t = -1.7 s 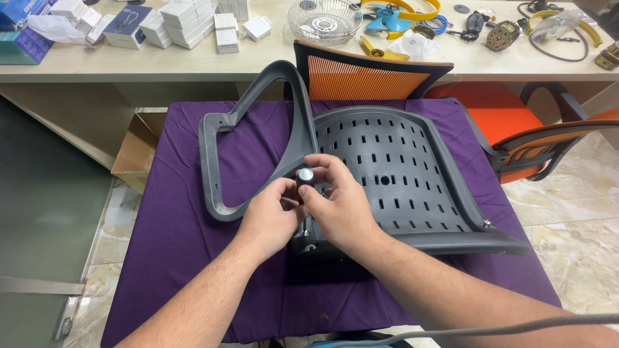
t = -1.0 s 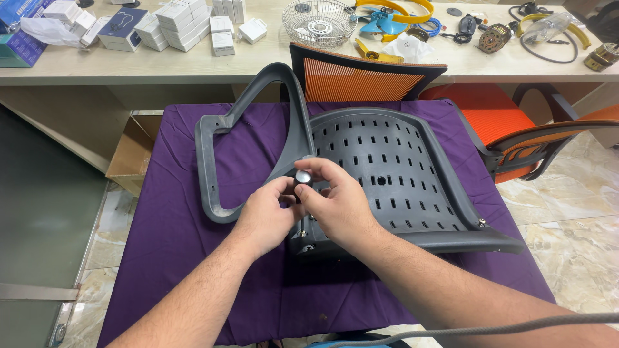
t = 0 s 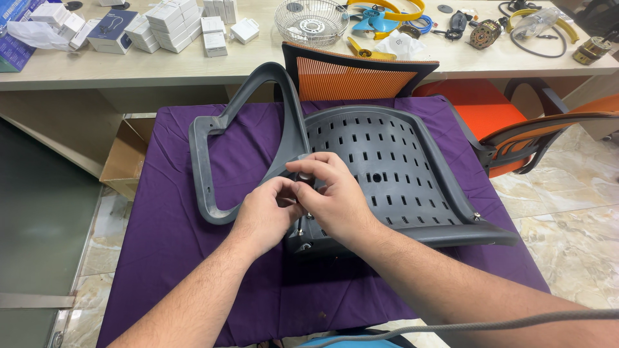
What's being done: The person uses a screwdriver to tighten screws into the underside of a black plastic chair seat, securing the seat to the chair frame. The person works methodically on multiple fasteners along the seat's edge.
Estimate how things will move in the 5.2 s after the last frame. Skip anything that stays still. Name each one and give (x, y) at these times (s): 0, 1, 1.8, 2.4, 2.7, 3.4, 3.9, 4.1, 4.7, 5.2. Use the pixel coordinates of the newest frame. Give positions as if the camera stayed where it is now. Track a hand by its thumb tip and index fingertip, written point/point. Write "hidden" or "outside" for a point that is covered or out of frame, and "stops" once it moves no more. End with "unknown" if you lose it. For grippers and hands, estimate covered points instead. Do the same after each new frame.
left hand: (303, 206)/(298, 194) (308, 206)/(311, 194) (303, 210)/(301, 197) (299, 222)/(302, 208) (298, 230)/(303, 227) (296, 234)/(295, 231) (298, 231)/(302, 229) (296, 232)/(294, 230) (295, 228)/(299, 226) (296, 228)/(302, 222)
right hand: (297, 184)/(287, 165) (304, 193)/(296, 174) (300, 189)/(289, 172) (303, 181)/(291, 161) (300, 181)/(291, 166) (303, 178)/(297, 152) (303, 179)/(297, 161) (310, 173)/(293, 160) (307, 178)/(293, 156) (303, 180)/(295, 161)

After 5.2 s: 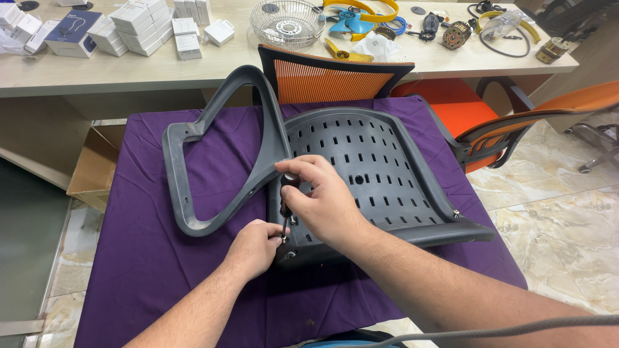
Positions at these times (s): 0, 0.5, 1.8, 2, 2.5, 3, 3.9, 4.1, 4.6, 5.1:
black and red screwdriver with silver cap: (286, 198) (287, 197) (292, 194) (291, 194) (288, 194) (287, 198) (286, 191) (287, 192) (291, 190) (326, 185)
left hand: (282, 236)/(288, 230) (282, 238)/(283, 235) (282, 239)/(279, 237) (281, 234)/(280, 230) (282, 237)/(281, 233) (282, 238)/(279, 237) (294, 221)/(288, 216) (292, 212)/(296, 203) (295, 216)/(288, 205) (323, 211)/(322, 199)
right hand: (288, 189)/(278, 169) (295, 192)/(287, 165) (290, 190)/(285, 165) (299, 188)/(290, 161) (293, 188)/(283, 161) (284, 188)/(277, 170) (281, 187)/(274, 172) (287, 189)/(280, 168) (287, 193)/(285, 173) (321, 195)/(319, 171)

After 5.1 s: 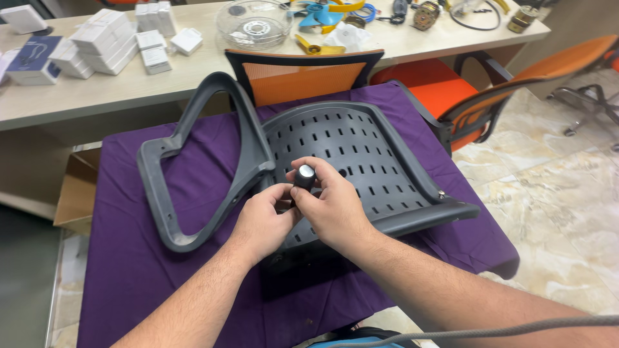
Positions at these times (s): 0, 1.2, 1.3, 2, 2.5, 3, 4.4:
black and red screwdriver with silver cap: (303, 182) (423, 170) (434, 169) (518, 169) (523, 170) (513, 165) (359, 157)
left hand: (304, 208)/(302, 196) (402, 191)/(407, 178) (405, 191)/(409, 178) (438, 198)/(437, 182) (453, 201)/(453, 190) (442, 208)/(433, 211) (345, 181)/(345, 172)
right hand: (297, 192)/(294, 169) (412, 175)/(420, 154) (424, 173)/(433, 155) (505, 168)/(519, 157) (512, 170)/(525, 157) (505, 165)/(515, 153) (350, 164)/(351, 155)

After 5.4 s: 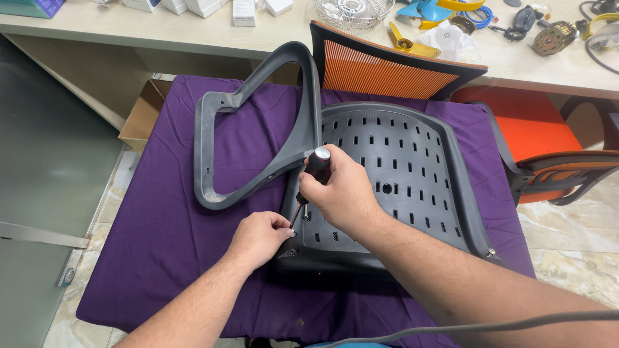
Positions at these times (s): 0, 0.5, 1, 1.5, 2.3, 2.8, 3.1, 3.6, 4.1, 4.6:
black and red screwdriver with silver cap: (313, 174) (309, 176) (305, 175) (293, 179) (291, 187) stops
left hand: (290, 232)/(287, 227) (287, 231)/(289, 228) (285, 230)/(288, 226) (300, 210)/(291, 186) (296, 201)/(292, 190) (302, 196)/(296, 187) (300, 198)/(295, 188) (299, 201)/(290, 192) (301, 196)/(305, 181) (299, 202)/(295, 191)
right hand: (303, 178)/(311, 172) (299, 182)/(305, 172) (296, 182)/(302, 172) (288, 181)/(275, 153) (289, 169)/(277, 160) (291, 168)/(282, 155) (291, 170)/(280, 161) (291, 170)/(282, 162) (294, 163)/(279, 155) (291, 164)/(280, 160)

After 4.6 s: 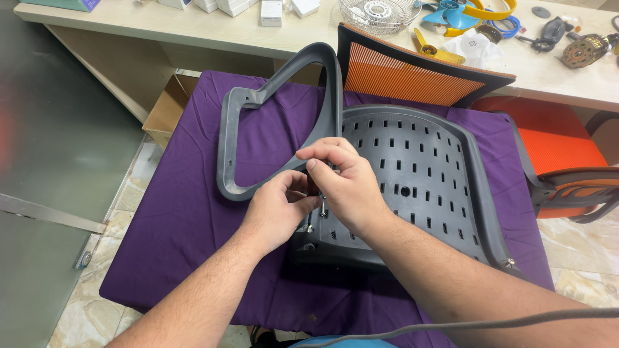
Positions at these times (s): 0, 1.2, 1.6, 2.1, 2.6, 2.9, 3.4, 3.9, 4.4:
left hand: (316, 202)/(312, 191) (317, 200)/(315, 185) (319, 196)/(320, 180) (307, 230)/(313, 224) (306, 228)/(313, 225) (306, 227)/(313, 223) (306, 230)/(305, 227) (308, 226)/(313, 223) (307, 231)/(303, 228)
right hand: (313, 164)/(301, 159) (310, 164)/(301, 152) (314, 164)/(305, 154) (316, 170)/(294, 156) (310, 183)/(296, 167) (309, 179)/(296, 163) (322, 173)/(309, 150) (319, 167)/(305, 142) (313, 176)/(304, 153)

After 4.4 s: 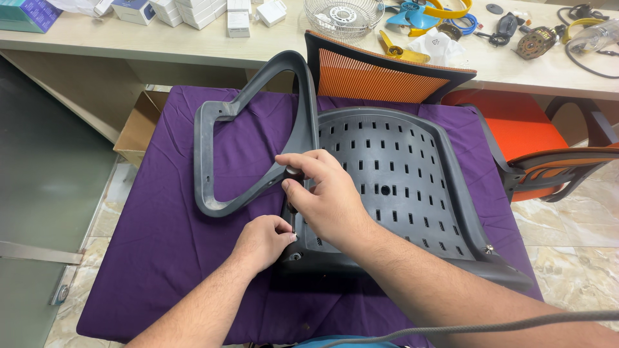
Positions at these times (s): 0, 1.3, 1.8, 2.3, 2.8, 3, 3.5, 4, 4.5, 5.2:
left hand: (291, 238)/(287, 236) (293, 238)/(290, 235) (293, 236)/(296, 233) (290, 238)/(289, 234) (294, 236)/(299, 231) (292, 238)/(294, 234) (293, 236)/(300, 230) (294, 240)/(291, 236) (295, 236)/(300, 232) (296, 237)/(296, 232)
right hand: (291, 185)/(280, 163) (296, 180)/(275, 156) (290, 182)/(277, 164) (295, 176)/(276, 156) (291, 177)/(274, 160) (289, 179)/(278, 163) (290, 172)/(275, 155) (285, 179)/(273, 161) (291, 177)/(280, 156) (290, 174)/(278, 158)

